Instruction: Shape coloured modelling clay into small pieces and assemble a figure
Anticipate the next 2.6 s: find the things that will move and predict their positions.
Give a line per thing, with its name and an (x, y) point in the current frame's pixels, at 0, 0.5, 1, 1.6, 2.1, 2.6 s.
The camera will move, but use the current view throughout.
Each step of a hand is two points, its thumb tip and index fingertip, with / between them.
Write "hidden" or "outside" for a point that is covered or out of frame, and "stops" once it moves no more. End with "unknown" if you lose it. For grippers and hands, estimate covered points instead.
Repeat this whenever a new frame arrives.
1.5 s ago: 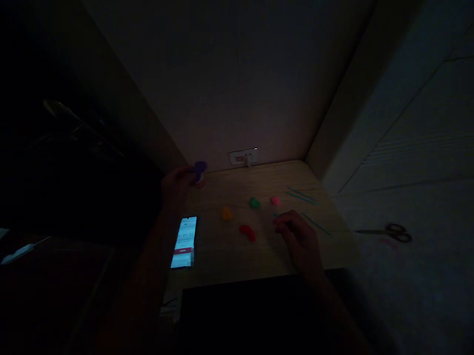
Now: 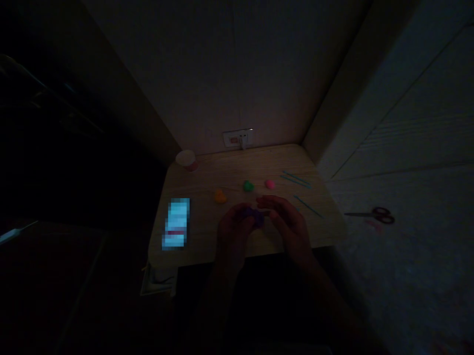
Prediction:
left hand: (257, 216)/(249, 207) (256, 220)/(253, 216) (256, 220)/(255, 212) (265, 226)/(261, 218) (245, 215)/(254, 214) (239, 259)/(231, 206)
right hand: (270, 211)/(263, 201) (263, 211)/(244, 205) (254, 216)/(250, 198) (274, 208)/(254, 196) (244, 233)/(237, 196) (208, 306)/(212, 220)

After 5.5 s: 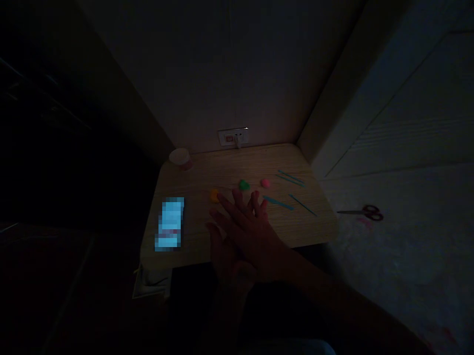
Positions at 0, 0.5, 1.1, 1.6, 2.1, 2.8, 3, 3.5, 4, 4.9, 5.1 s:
purple modelling clay: hidden hidden hidden hidden hidden hidden hidden hidden hidden (238, 219) (220, 223)
right hand: (216, 280)/(210, 214) (202, 255)/(202, 209) (240, 218)/(232, 176) (234, 261)/(224, 203) (221, 236)/(221, 190) (281, 222)/(265, 183) (284, 216)/(263, 191) (241, 229)/(239, 202) (298, 189)/(287, 217) (274, 205)/(242, 216) (268, 210)/(250, 210)

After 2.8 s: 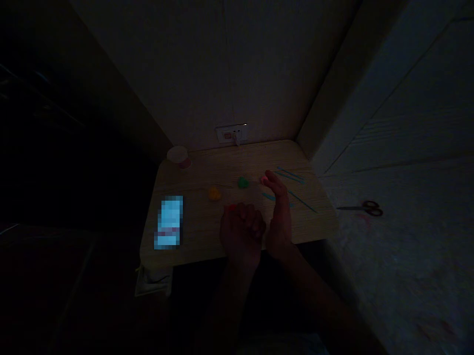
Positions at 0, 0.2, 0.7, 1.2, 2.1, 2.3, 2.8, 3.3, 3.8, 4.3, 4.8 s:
purple modelling clay: hidden hidden hidden hidden (237, 216) (219, 220) (225, 221) (231, 221) (230, 223) (229, 226) (242, 237)
left hand: (228, 201)/(243, 220) (222, 203)/(227, 229) (213, 205)/(240, 189) (214, 213)/(229, 202) (246, 217)/(248, 200) (232, 216)/(227, 213) (198, 207)/(215, 234) (237, 223)/(230, 217) (201, 214)/(208, 244) (207, 213)/(228, 211) (198, 212)/(230, 190)
right hand: (280, 218)/(264, 180) (283, 212)/(262, 187) (241, 227)/(238, 199) (298, 186)/(287, 214) (274, 202)/(241, 214) (268, 207)/(249, 207) (263, 211)/(255, 217) (258, 216)/(256, 217) (257, 218)/(256, 225) (244, 233)/(239, 218) (242, 241)/(230, 226)

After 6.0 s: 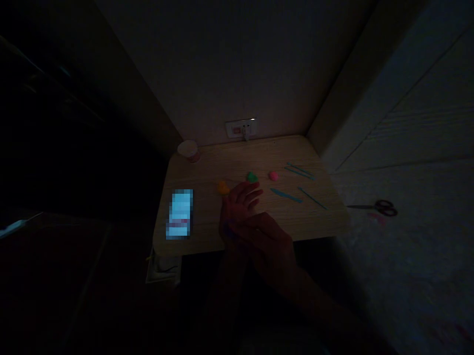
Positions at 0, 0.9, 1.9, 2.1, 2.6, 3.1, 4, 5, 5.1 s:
purple modelling clay: (230, 231) (251, 215) (282, 214) (289, 214) (268, 215) (239, 212) (265, 203) (258, 190) (261, 189)
left hand: (224, 188)/(248, 184) (256, 222)/(252, 204) (264, 229)/(259, 208) (263, 228)/(263, 217) (273, 225)/(274, 209) (253, 212)/(248, 203) (228, 205)/(256, 207) (223, 192)/(237, 206) (224, 192)/(237, 207)
right hand: (243, 238)/(229, 227) (274, 207)/(268, 216) (306, 188)/(292, 219) (299, 187)/(286, 212) (293, 187)/(271, 212) (295, 190)/(263, 199) (265, 189)/(255, 202) (262, 186)/(257, 179) (260, 188)/(258, 177)

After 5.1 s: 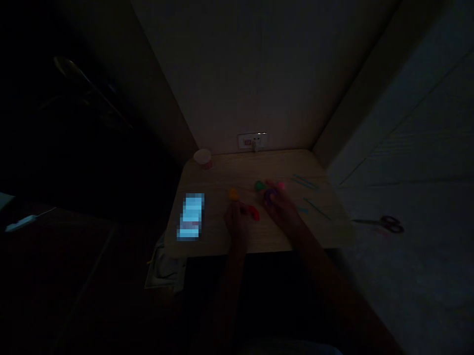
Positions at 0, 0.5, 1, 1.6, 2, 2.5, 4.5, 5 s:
purple modelling clay: (270, 196) (281, 198) (280, 197) (279, 196) (282, 196) (287, 202) (254, 209) hidden
left hand: (236, 197)/(247, 213) (237, 198)/(246, 214) (236, 201)/(245, 216) (238, 198)/(247, 214) (238, 200)/(246, 213) (239, 200)/(248, 215) (255, 195)/(248, 191) (275, 188)/(279, 177)
right hand: (269, 195)/(267, 186) (282, 188)/(280, 191) (293, 186)/(296, 206) (280, 189)/(280, 186) (282, 185)/(285, 185) (292, 180)/(289, 194) (305, 186)/(273, 178) (256, 224)/(252, 187)

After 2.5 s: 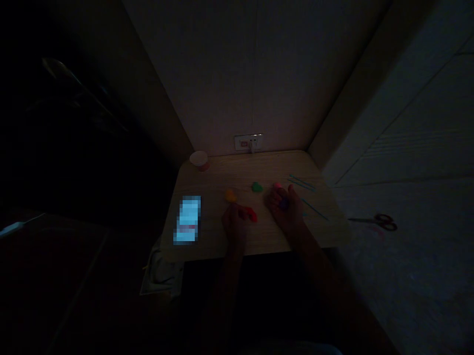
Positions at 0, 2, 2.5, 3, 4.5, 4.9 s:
purple modelling clay: (284, 203) (251, 210) hidden hidden (269, 217) (270, 210)
left hand: (236, 201)/(245, 216) (253, 196)/(245, 193) (271, 189)/(276, 178) (284, 202)/(297, 187) (263, 206)/(265, 205) (258, 207)/(266, 206)
right hand: (289, 181)/(286, 195) (301, 187)/(270, 179) (253, 225)/(249, 188) (265, 187)/(263, 169) (254, 217)/(253, 207) (267, 205)/(257, 196)

